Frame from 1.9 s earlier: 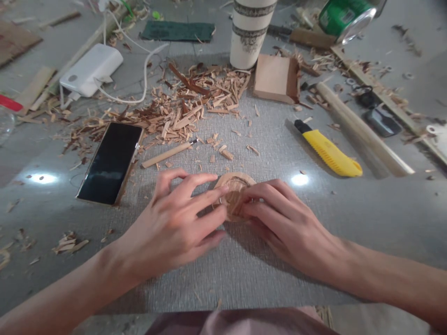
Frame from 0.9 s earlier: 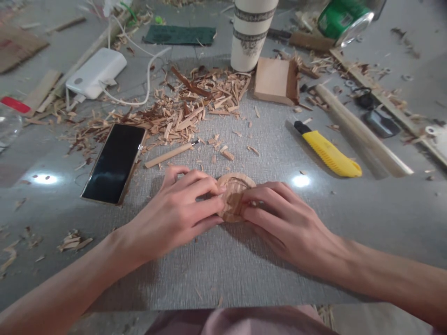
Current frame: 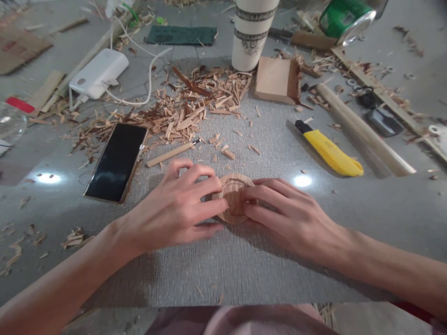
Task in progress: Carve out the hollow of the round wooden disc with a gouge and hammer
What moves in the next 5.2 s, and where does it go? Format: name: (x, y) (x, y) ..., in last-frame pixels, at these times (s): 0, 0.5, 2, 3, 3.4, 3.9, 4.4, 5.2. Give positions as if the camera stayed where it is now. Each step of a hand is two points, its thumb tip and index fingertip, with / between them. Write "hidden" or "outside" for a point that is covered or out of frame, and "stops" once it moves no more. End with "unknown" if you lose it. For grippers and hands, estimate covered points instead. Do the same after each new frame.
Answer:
wooden-handled gouge: (172, 153) (172, 153) (172, 153) (172, 153) (172, 153) (172, 153) (172, 153) (176, 164)
left hand: (224, 220)/(218, 211) (218, 218)/(215, 209) (211, 243)/(218, 219) (209, 240)/(217, 217) (205, 239)/(213, 215) (180, 217)/(187, 217) (163, 198)/(169, 193) (165, 176)/(173, 189)
right hand: (250, 216)/(247, 219) (253, 212)/(247, 217) (249, 218)/(247, 217) (251, 215)/(249, 220) (284, 194)/(280, 192) (369, 128)/(366, 128) (376, 121)/(374, 125) (345, 131)/(352, 128)

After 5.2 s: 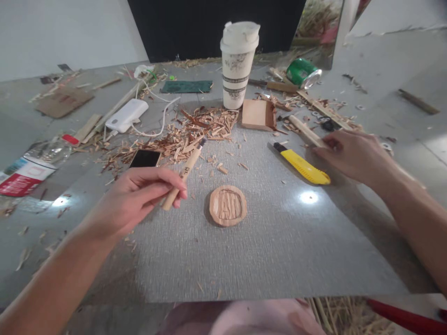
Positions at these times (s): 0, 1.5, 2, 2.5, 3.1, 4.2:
wooden-handled gouge: (184, 174) (201, 202) (198, 196) (202, 200) (205, 202) (224, 193)
left hand: (177, 182)/(182, 190) (209, 210)/(214, 213) (207, 203)/(211, 210) (213, 204)/(213, 213) (217, 205)/(216, 210) (232, 200)/(223, 211)
right hand: (315, 150)/(320, 147) (300, 152)/(311, 138) (234, 229)/(228, 202) (233, 226)/(230, 204) (236, 219)/(234, 211) (233, 221)/(232, 210)

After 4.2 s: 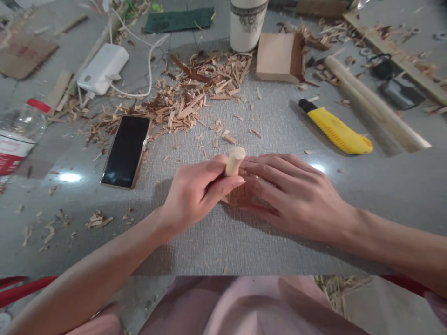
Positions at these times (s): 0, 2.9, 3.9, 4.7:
round wooden disc: (239, 190) (235, 190) (234, 180) (234, 179)
wooden-handled gouge: (233, 167) (227, 169) (209, 152) (187, 146)
wooden-handled hammer: (367, 100) hidden (225, 136) (232, 130)
left hand: (245, 176)/(231, 190) (233, 176)/(219, 196) (217, 158)/(224, 175) (196, 156)/(212, 168)

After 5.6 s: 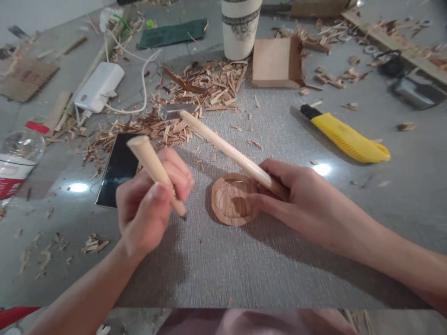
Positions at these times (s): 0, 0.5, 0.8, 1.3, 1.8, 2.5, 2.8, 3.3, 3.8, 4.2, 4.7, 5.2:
wooden-handled gouge: (159, 177) (184, 171) stops
wooden-handled hammer: (227, 149) (254, 139) (257, 143) stops
thin metal wire ring: (234, 198) (234, 198) (235, 226) (240, 214) (243, 216) (247, 232) (249, 235) (246, 238) (249, 242) (246, 241) (240, 220) (235, 194)
left hand: (175, 178)/(186, 202) (223, 196)/(218, 193) (230, 198)/(230, 210) (229, 200)/(226, 194) (233, 219)/(240, 226) (230, 231)/(244, 241) (230, 236)/(239, 253) (228, 236)/(236, 246) (229, 235)/(246, 256) (236, 238)/(236, 248) (221, 213)/(224, 227) (235, 216)/(233, 180)
right hand: (248, 194)/(271, 196) (280, 156)/(275, 147) (245, 218)/(249, 213) (263, 193)/(274, 216) (243, 220)/(237, 218) (260, 231)/(249, 245) (268, 228)/(252, 247) (266, 227)/(258, 249) (261, 234)/(255, 254) (256, 232)/(252, 254) (256, 215)/(249, 230) (248, 178)/(242, 185)

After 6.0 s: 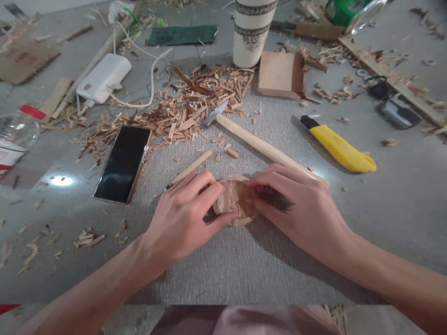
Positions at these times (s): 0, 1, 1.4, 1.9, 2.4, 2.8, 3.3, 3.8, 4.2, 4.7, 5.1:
round wooden disc: (235, 200) (236, 200) (236, 204) (235, 209) (235, 207) (233, 207) (232, 207) (237, 214) stops
thin metal wire ring: (235, 199) (236, 200) (237, 204) (236, 208) (236, 207) (235, 207) (234, 207) (238, 213) stops
left hand: (238, 210)/(224, 199) (227, 204)/(221, 201) (237, 217)/(227, 197) (233, 213)/(234, 195) (233, 224)/(220, 226) (228, 249)/(219, 238) (227, 243)/(217, 234) (229, 236)/(221, 243) (229, 234)/(228, 233) (227, 247)/(223, 232) (224, 248)/(224, 230)
right hand: (253, 195)/(250, 192) (247, 198)/(244, 190) (256, 195)/(244, 197) (255, 199)/(241, 202) (254, 200)/(241, 200) (253, 204)/(242, 202) (254, 204)/(242, 203) (257, 202)/(237, 203) (255, 200)/(234, 201) (255, 202)/(245, 202) (257, 200)/(250, 199)

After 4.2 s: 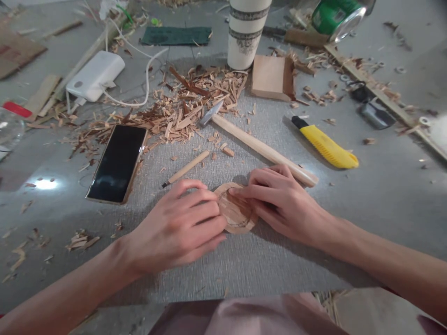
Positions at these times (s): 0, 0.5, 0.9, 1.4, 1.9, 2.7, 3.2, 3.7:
left hand: (227, 229)/(226, 228) (225, 241)/(221, 228) (222, 243)/(222, 226) (226, 248)/(228, 227) (225, 249)/(227, 224) (221, 272)/(240, 229) (228, 267)/(247, 225) (227, 264)/(229, 224)
right hand: (251, 197)/(231, 198) (251, 198)/(242, 198) (253, 196)/(246, 195) (253, 202)/(244, 192) (256, 194)/(250, 199) (257, 194)/(247, 199) stops

